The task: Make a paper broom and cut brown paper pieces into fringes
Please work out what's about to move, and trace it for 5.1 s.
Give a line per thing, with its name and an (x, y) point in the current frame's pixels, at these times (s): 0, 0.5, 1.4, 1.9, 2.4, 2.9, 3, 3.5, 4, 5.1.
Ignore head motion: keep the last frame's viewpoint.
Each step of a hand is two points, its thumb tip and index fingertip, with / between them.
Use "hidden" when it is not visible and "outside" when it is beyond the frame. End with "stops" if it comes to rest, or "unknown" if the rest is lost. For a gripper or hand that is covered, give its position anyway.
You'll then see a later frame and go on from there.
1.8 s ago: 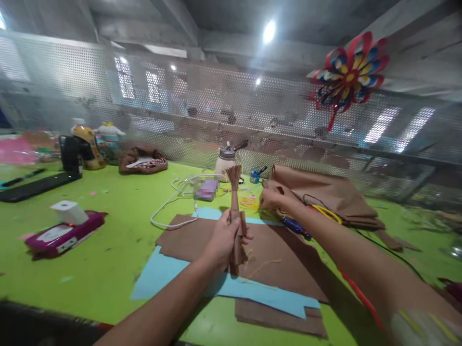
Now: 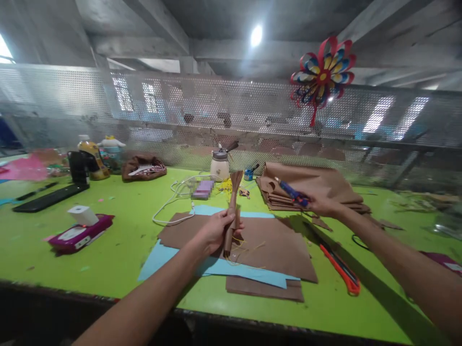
brown paper broom: (231, 213) (235, 207) (240, 210) (239, 208) stops
blue hot glue gun: (295, 195) (332, 170) (272, 204) stops
left hand: (236, 215)/(237, 216) (239, 208)/(242, 204) (245, 216)/(246, 218) (243, 213)/(246, 216) (243, 214)/(247, 214) stops
right hand: (296, 205)/(289, 196) (320, 178)/(308, 172) (286, 228)/(284, 237) (288, 234)/(286, 240) (287, 228)/(285, 235) stops

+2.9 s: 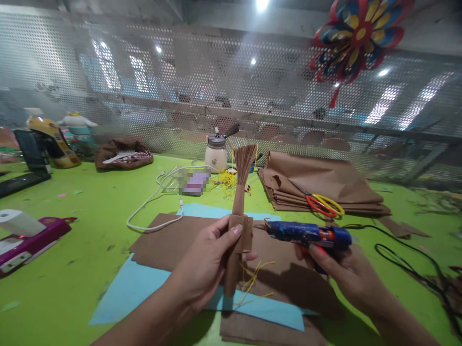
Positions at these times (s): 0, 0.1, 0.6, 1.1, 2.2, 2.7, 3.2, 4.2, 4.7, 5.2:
blue hot glue gun: (313, 235) (310, 234) (310, 235) (307, 236) (313, 237) (310, 241) (307, 238) (302, 256) (306, 256) (315, 248)
right hand: (309, 249)/(303, 255) (307, 249)/(300, 255) (305, 250)/(300, 259) (306, 250)/(301, 260) (308, 252)/(303, 256) (307, 255)/(304, 257) (305, 249)/(298, 256) (305, 266)/(302, 270) (308, 271)/(303, 273) (308, 255)/(304, 259)

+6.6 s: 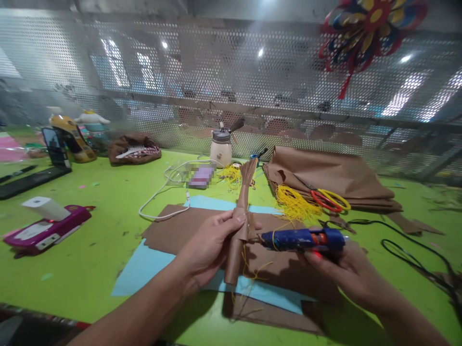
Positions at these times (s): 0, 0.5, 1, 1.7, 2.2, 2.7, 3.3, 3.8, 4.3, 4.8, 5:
blue hot glue gun: (305, 240) (302, 238) (304, 232) (307, 242) (306, 240) (309, 239) (308, 241) (307, 238) (311, 234) (311, 238) (311, 228)
right hand: (308, 258)/(303, 256) (305, 254)/(296, 250) (305, 248)/(302, 251) (311, 260)/(306, 257) (307, 257)/(301, 254) (310, 258)/(303, 254) (311, 260)/(307, 259) (309, 255)/(302, 253) (312, 252)/(307, 255) (312, 253)/(307, 256) (310, 245)/(305, 245)

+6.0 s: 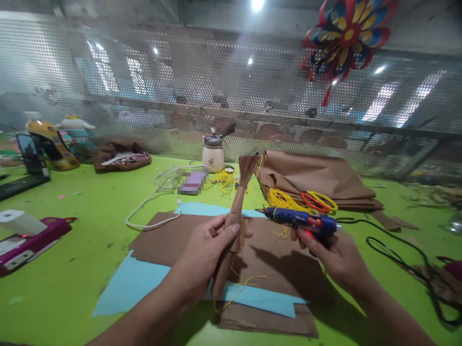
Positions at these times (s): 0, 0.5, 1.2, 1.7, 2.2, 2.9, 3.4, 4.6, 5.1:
brown paper broom: (233, 222) (229, 216) (242, 223) (246, 222) (247, 222) (255, 227) (261, 226) (269, 224) (257, 218)
blue hot glue gun: (303, 221) (269, 243) (273, 260) stops
left hand: (243, 226)/(246, 224) (237, 223)/(241, 221) (248, 232)/(260, 223) (251, 235)/(260, 227) (247, 234)/(262, 241) (262, 247)/(252, 215) (257, 235)/(260, 218) (255, 235)/(262, 230) (256, 241)/(246, 221)
right hand: (302, 238)/(300, 240) (281, 257)/(266, 232) (252, 240)/(246, 236) (251, 240)/(244, 240) (248, 237)/(240, 243) (258, 230)/(245, 239) (265, 225)/(259, 234) (268, 232)/(258, 228) (261, 233)/(251, 231)

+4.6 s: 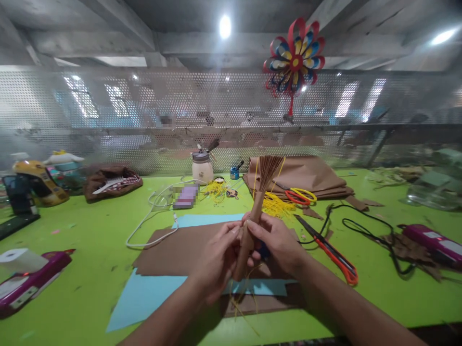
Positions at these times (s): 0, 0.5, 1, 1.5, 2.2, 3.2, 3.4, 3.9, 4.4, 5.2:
brown paper broom: (253, 220) (244, 217) (241, 217) (220, 211) (174, 253) (168, 263) (186, 267) (202, 261) (205, 265) (220, 259)
left hand: (242, 230)/(249, 227) (244, 236)/(236, 221) (248, 238)/(246, 231) (226, 221)/(235, 224) (184, 249)/(189, 250) (167, 260)/(183, 254) (186, 282)/(197, 274) (207, 281)/(215, 260) (205, 272)/(219, 268) (229, 277)/(222, 249)
right hand: (251, 225)/(245, 225) (247, 228)/(240, 229) (241, 231)/(240, 235) (232, 253)/(228, 228) outside outside (196, 304)/(205, 308) (212, 275)/(212, 285) (219, 266)/(223, 277) (232, 278)/(237, 292)

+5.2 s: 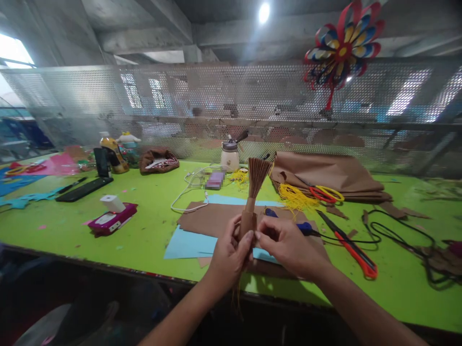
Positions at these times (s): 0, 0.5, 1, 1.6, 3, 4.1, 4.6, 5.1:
left hand: (255, 234)/(248, 216) (249, 230)/(252, 224) (251, 231)/(253, 222) (246, 227)/(252, 228) (242, 226)/(246, 225) (245, 234)/(250, 224) (248, 235)/(256, 227) (247, 232)/(254, 236)
right hand: (256, 235)/(259, 245) (261, 233)/(267, 239) (264, 234)/(272, 239) (264, 236)/(263, 235) (261, 242)/(253, 240) (252, 235)/(248, 218) (259, 232)/(249, 218) (275, 229)/(271, 216)

